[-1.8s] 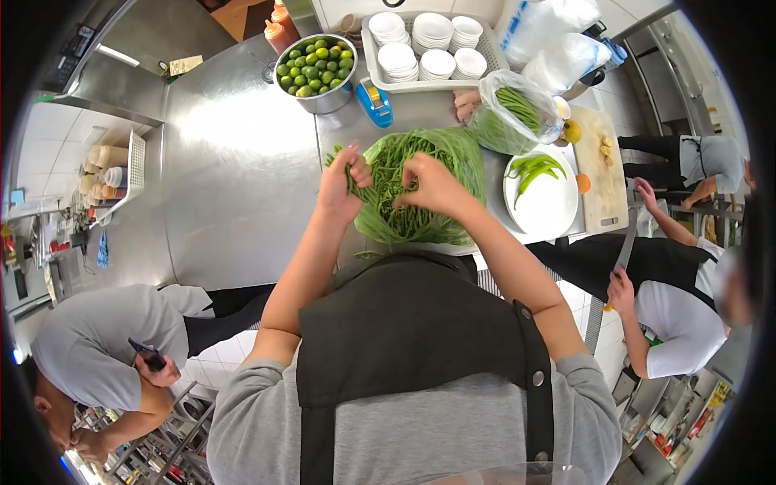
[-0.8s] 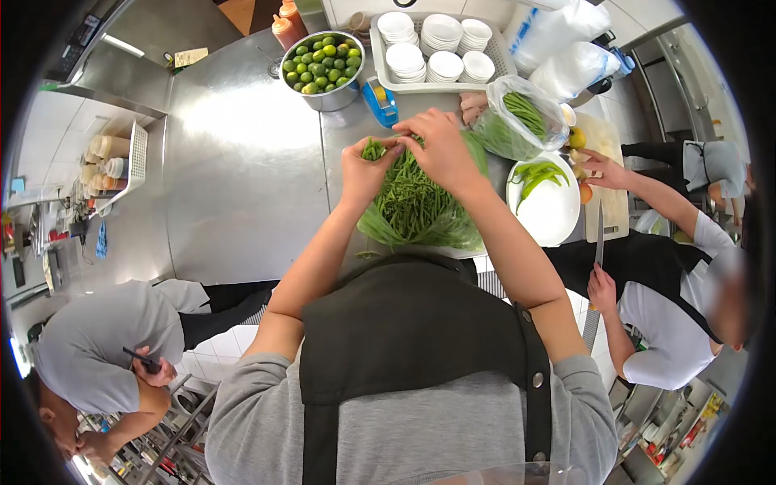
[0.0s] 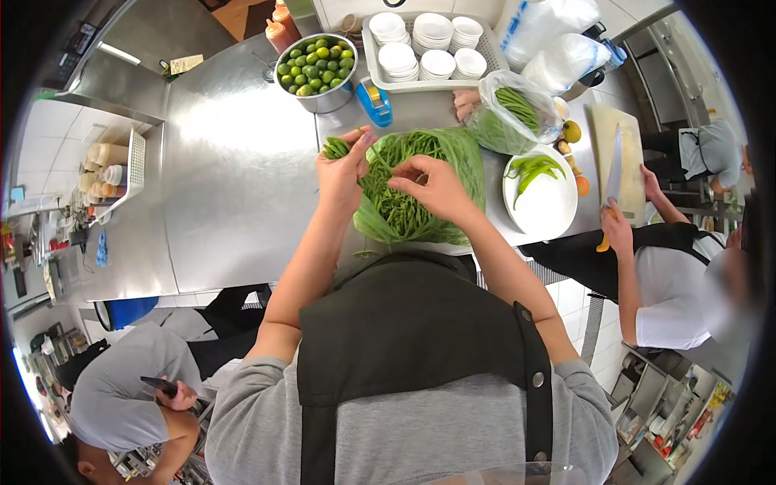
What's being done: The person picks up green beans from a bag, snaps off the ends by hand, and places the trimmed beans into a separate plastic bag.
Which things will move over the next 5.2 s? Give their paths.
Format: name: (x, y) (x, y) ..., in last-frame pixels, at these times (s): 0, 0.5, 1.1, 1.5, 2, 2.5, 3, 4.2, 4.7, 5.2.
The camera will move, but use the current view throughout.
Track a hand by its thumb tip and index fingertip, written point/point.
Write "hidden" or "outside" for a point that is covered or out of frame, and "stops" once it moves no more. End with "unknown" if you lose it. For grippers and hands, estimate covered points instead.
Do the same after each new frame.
bunch of green beans: (338, 150) (332, 157) (373, 151) (389, 154) (332, 141) (334, 141) (337, 153) (340, 147) (339, 163) (353, 164)
left hand: (366, 136)/(366, 130) (342, 135)/(348, 133) (389, 150)/(384, 142) (408, 150)/(408, 138) (358, 121)/(361, 121) (364, 123)/(364, 121) (350, 129)/(358, 137) (369, 132)/(368, 129) (347, 140)/(348, 140) (380, 159)/(376, 158)
right hand: (395, 185)/(398, 179) (402, 172)/(413, 178) (399, 138)/(404, 137) (413, 139)/(416, 138) (407, 203)/(408, 183) (394, 170)/(403, 173) (381, 170)/(398, 168) (393, 188)/(399, 182) (411, 170)/(422, 181) (384, 155)/(392, 155)

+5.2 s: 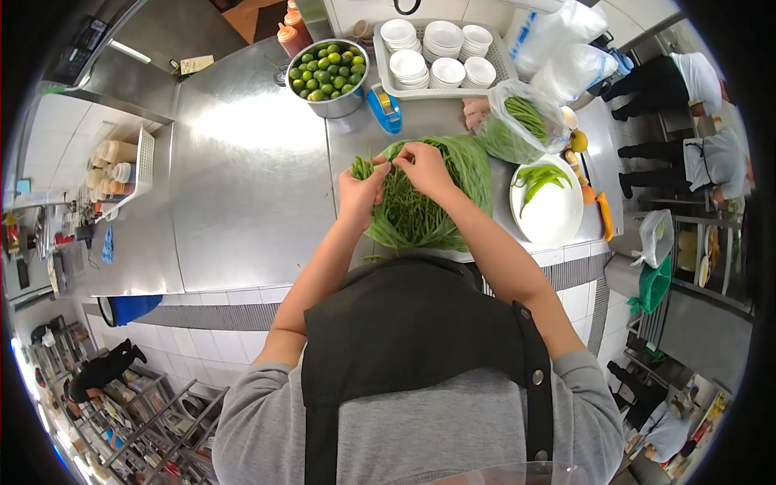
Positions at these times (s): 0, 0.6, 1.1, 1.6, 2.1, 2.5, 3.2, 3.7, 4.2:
bunch of green beans: (364, 170) (363, 161) (350, 162) (357, 170) (361, 166) (390, 164) (349, 147) (341, 149) (343, 158)
left hand: (390, 166)/(386, 165) (390, 155)/(389, 157) (370, 146)/(375, 146) (365, 143)/(368, 154) (387, 161)/(384, 165) (410, 169)/(407, 163) (376, 138)/(375, 131) (367, 137)/(366, 131) (348, 135)/(351, 135)
right hand: (394, 161)/(402, 162) (422, 181)/(415, 176) (394, 192)/(400, 185) (423, 197)/(429, 196) (416, 162)/(415, 160) (420, 161)/(422, 159) (423, 189)/(424, 179) (389, 180)/(394, 175) (426, 198)/(426, 190)

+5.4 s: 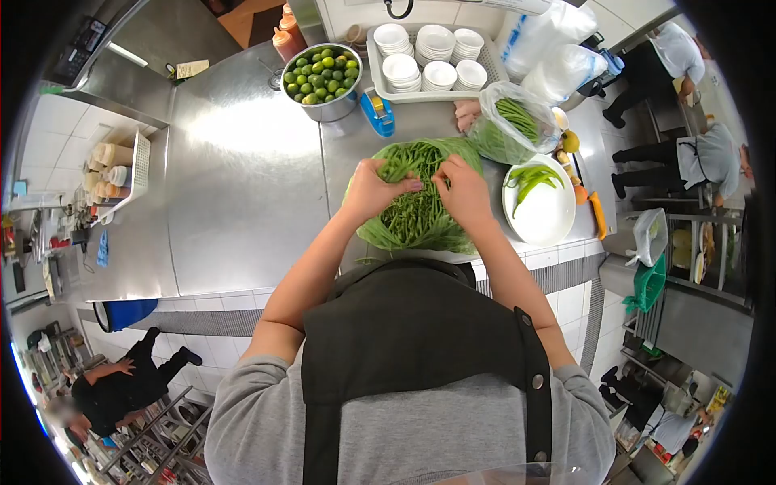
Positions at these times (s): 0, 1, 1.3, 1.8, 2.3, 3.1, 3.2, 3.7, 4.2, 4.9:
bunch of green beans: (393, 172) (358, 168) (368, 168) (376, 156) (343, 152) (360, 165) (366, 164) (385, 160) (374, 158) (347, 160)
left hand: (415, 177)/(408, 176) (367, 152)/(370, 152) (387, 154)/(382, 170) (408, 162)/(403, 155) (377, 141)/(374, 136) (376, 154)/(373, 150) (391, 159)/(385, 158) (416, 174)/(411, 168) (405, 162)/(404, 157) (366, 144)/(364, 145)
right hand: (439, 180)/(444, 180) (408, 211)/(401, 199) (422, 153)/(421, 148) (408, 138)/(404, 144) (384, 184)/(386, 194) (434, 171)/(437, 162) (436, 166)/(438, 158) (421, 153)/(420, 156) (423, 173)/(427, 170) (393, 211)/(393, 208)

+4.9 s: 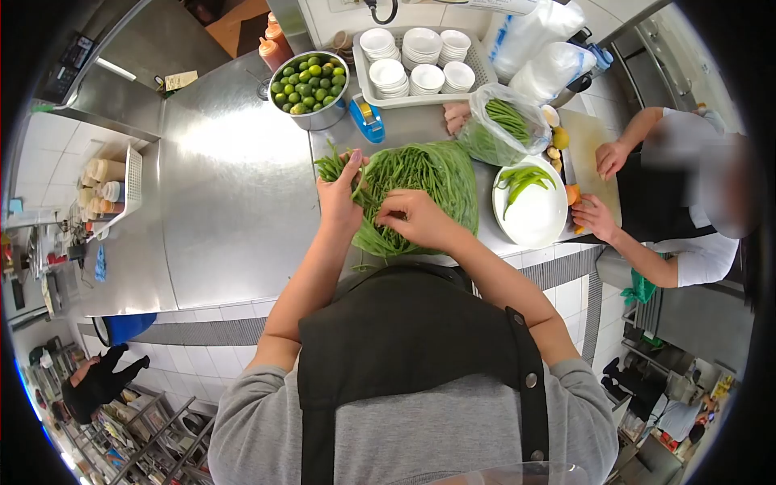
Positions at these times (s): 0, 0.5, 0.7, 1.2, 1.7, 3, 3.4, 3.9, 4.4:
bunch of green beans: (337, 170) (364, 177) (367, 177) (379, 175) (373, 180) (351, 174) (346, 188) (361, 185) (377, 180)
left hand: (356, 153)/(354, 155) (393, 178)/(379, 176) (396, 178)/(390, 171) (404, 174)/(404, 167) (401, 179)/(401, 176) (366, 155)/(369, 153) (350, 165)/(353, 161) (377, 176)/(382, 169) (403, 180)/(406, 173)
right hand: (385, 219)/(385, 217) (414, 147)/(415, 142) (413, 146)/(413, 142) (414, 169)/(415, 162) (424, 163)/(427, 164) (392, 216)/(395, 215) (423, 213)/(433, 211) (437, 173)/(438, 166) (433, 163)/(437, 163)

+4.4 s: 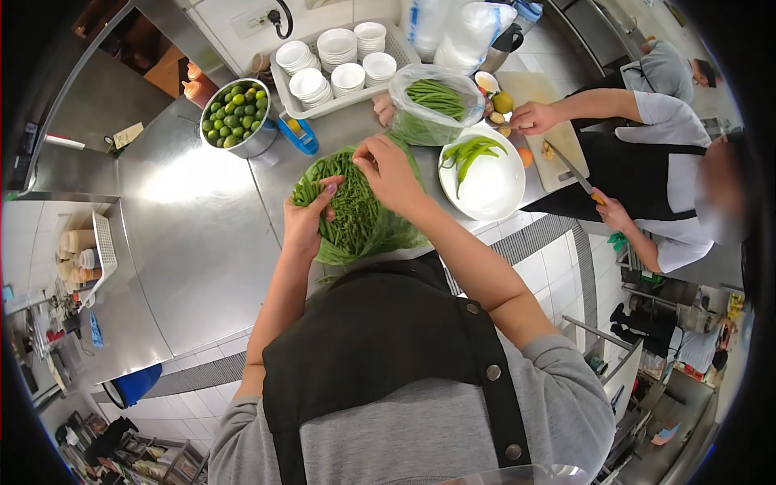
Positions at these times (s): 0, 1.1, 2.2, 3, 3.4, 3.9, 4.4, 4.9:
bunch of green beans: (309, 194) (326, 207) (332, 202) (277, 188) (290, 198) (291, 195) (313, 193) (294, 192)
left hand: (334, 187)/(337, 179) (347, 212)/(344, 205) (355, 208)/(354, 200) (297, 169)/(298, 162) (287, 177)/(296, 172) (312, 179)/(315, 190) (341, 187)/(335, 185) (324, 182)/(322, 182)
right hand: (359, 162)/(363, 161) (374, 155)/(378, 154) (359, 165)/(364, 163) (341, 202)/(342, 205) (367, 186)/(363, 177) (360, 167)/(358, 165) (351, 176)/(350, 174) (360, 184)/(358, 175)

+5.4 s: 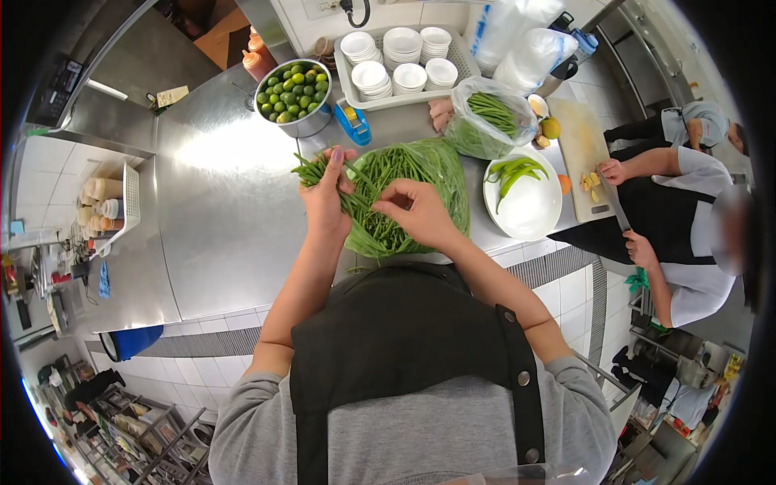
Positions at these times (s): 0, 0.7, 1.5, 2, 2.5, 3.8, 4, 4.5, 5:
bunch of green beans: (319, 175) (333, 184) (353, 174) (321, 171) (340, 183) (368, 200) (367, 197) (358, 197) (341, 179)
left hand: (337, 152)/(335, 151) (340, 161)/(343, 162) (378, 165)/(379, 166) (344, 155)/(344, 155) (345, 162)/(351, 160) (397, 192)/(393, 189) (394, 197)/(389, 191) (385, 182)/(385, 182) (343, 155)/(350, 152)
right hand: (377, 206)/(382, 208) (417, 186)/(419, 183) (412, 186)/(410, 174) (397, 188)/(400, 191) (412, 224)/(414, 217) (398, 186)/(398, 182) (396, 191)/(397, 188) (417, 173)/(427, 177) (406, 203)/(406, 205)

